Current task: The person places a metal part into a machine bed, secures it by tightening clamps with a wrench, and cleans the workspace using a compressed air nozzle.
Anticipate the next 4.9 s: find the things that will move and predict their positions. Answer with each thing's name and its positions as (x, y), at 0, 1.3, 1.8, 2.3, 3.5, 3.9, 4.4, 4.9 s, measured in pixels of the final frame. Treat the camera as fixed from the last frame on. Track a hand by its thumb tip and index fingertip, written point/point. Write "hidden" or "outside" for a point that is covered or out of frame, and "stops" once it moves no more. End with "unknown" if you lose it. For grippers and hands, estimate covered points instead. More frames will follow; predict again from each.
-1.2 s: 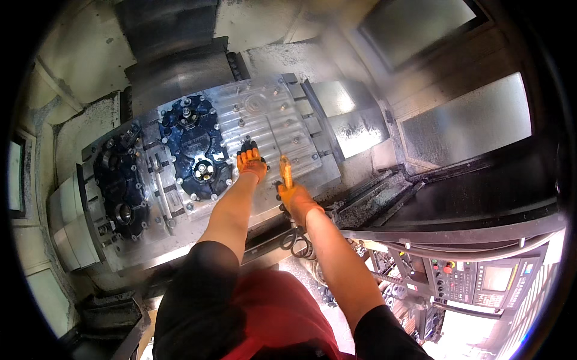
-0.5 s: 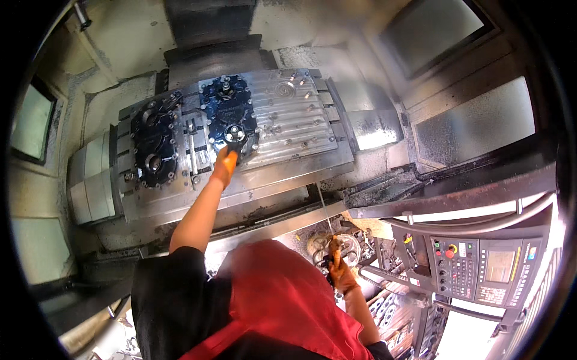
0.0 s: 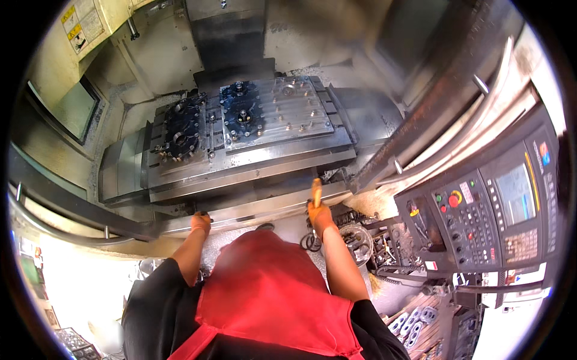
orange air blow gun with long nozzle: (316, 193) (313, 183) (305, 120) (300, 108) (316, 176) (289, 161) (269, 173) (306, 186)
left hand: (212, 211)/(213, 210) (235, 192)/(239, 191) (224, 202)/(226, 199) (218, 211)/(220, 209) (212, 287)/(214, 285) (215, 287)/(215, 283) (200, 278)/(201, 275) (200, 286)/(202, 285)
right hand: (313, 204)/(314, 209) (312, 189)/(313, 195) (299, 126)/(301, 137) (297, 116)/(305, 124) (312, 182)/(313, 189) (280, 173)/(282, 178) (263, 183)/(267, 190) (300, 195)/(301, 198)

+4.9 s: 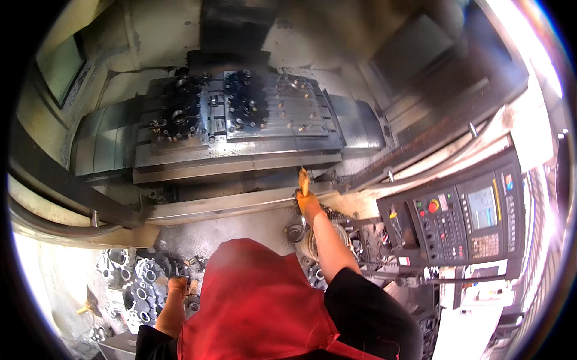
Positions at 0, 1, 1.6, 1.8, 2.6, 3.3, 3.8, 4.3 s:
orange air blow gun with long nozzle: (305, 182) (305, 238) (308, 249) (310, 237) (406, 166) (391, 178) stops
left hand: (182, 280)/(182, 278) (221, 209)/(223, 207) (175, 221)/(181, 216) (186, 198)/(195, 194) (201, 245)/(203, 243) (207, 272)/(209, 270) (210, 220)/(210, 218) (217, 128)/(219, 128)
right hand: (299, 190)/(298, 193) (305, 246)/(307, 244) (317, 258)/(318, 256) (317, 256)/(318, 255) (390, 167)/(389, 169) (322, 274)/(321, 277) (319, 263)/(315, 267) (313, 215)/(314, 215)

